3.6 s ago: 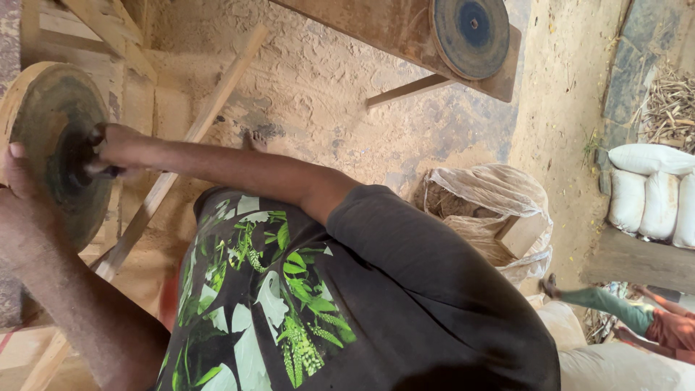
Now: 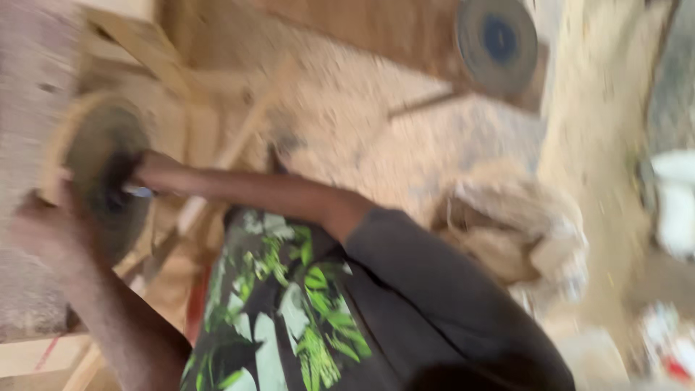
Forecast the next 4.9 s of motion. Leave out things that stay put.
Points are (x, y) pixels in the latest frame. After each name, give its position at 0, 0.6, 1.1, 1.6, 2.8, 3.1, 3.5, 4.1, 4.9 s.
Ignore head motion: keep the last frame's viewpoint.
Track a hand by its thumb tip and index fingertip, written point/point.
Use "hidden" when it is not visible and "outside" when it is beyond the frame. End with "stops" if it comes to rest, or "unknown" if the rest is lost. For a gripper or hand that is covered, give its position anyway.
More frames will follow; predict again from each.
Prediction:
thick wooden sanding disc: (98, 179) (91, 180) hidden hidden (90, 171) (86, 171) (82, 167) (80, 162) (79, 171)
left hand: (64, 182)/(43, 204) (50, 178)/(45, 198) unknown
right hand: (112, 180)/(119, 170) (101, 180)/(110, 168) (100, 186)/(111, 172) (104, 192)/(111, 193) (101, 182)/(106, 177) (100, 190)/(100, 171) (92, 187)/(94, 169) (93, 174)/(100, 167) (92, 183)/(99, 170)

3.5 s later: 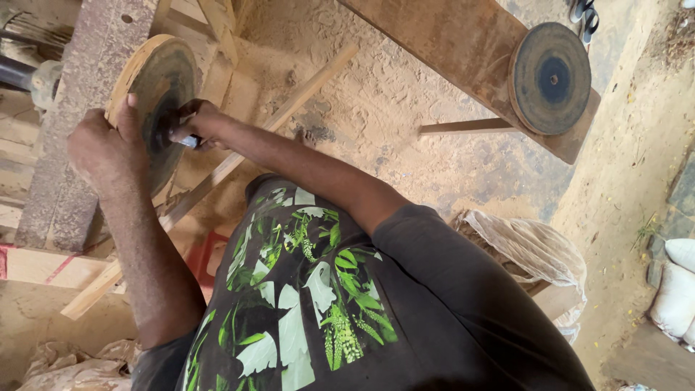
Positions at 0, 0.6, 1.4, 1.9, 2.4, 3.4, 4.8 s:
thick wooden sanding disc: (155, 112) (156, 107) (155, 115) (154, 115) (150, 112) (147, 145) (138, 104)
black metal spindle nut: (186, 138) (186, 135) (184, 139) (187, 140) (186, 139) (187, 132) (186, 98)
left hand: (131, 108)/(114, 132) (130, 101)/(112, 125) (126, 103)/(118, 115) (125, 101)/(111, 118) (123, 116)/(108, 126) (159, 55)/(145, 74) (134, 54)/(128, 87)
right hand: (158, 133)/(160, 116) (161, 121)/(164, 116) (157, 129)/(164, 119) (159, 140)/(167, 123) (160, 143)/(173, 109) (130, 115)/(144, 112) (155, 98)/(157, 100)

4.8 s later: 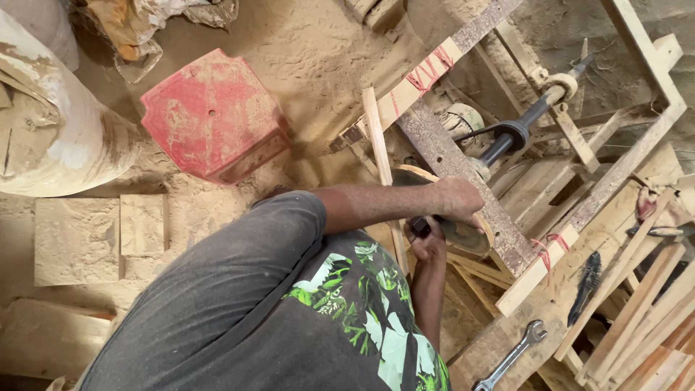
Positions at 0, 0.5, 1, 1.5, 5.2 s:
thick wooden sanding disc: (443, 212) (442, 212) (441, 211) (441, 210) (402, 286)
left hand: (475, 235)/(454, 213) (475, 236)/(454, 211) (474, 234)/(453, 213) (475, 235)/(456, 209) (378, 262)/(398, 263)
right hand: (429, 210)/(424, 208) (422, 214)/(433, 213) (422, 214)/(420, 213) (406, 222)/(410, 220) unknown

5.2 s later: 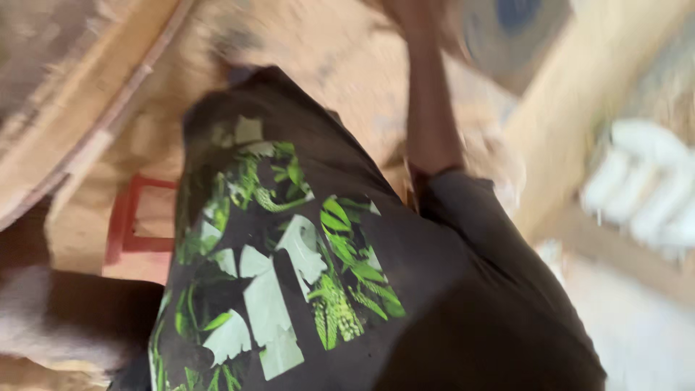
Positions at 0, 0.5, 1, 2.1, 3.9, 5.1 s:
thick wooden sanding disc: (81, 98) (300, 88) outside outside outside (560, 122)
grey sanding disc with blue centre: (516, 16) (516, 16) (516, 16) (489, 36) (477, 148) (424, 210)
left hand: (87, 180)/(49, 158) (256, 119)/(254, 81) (383, 10)/outside outside outside (564, 109)/(573, 102)

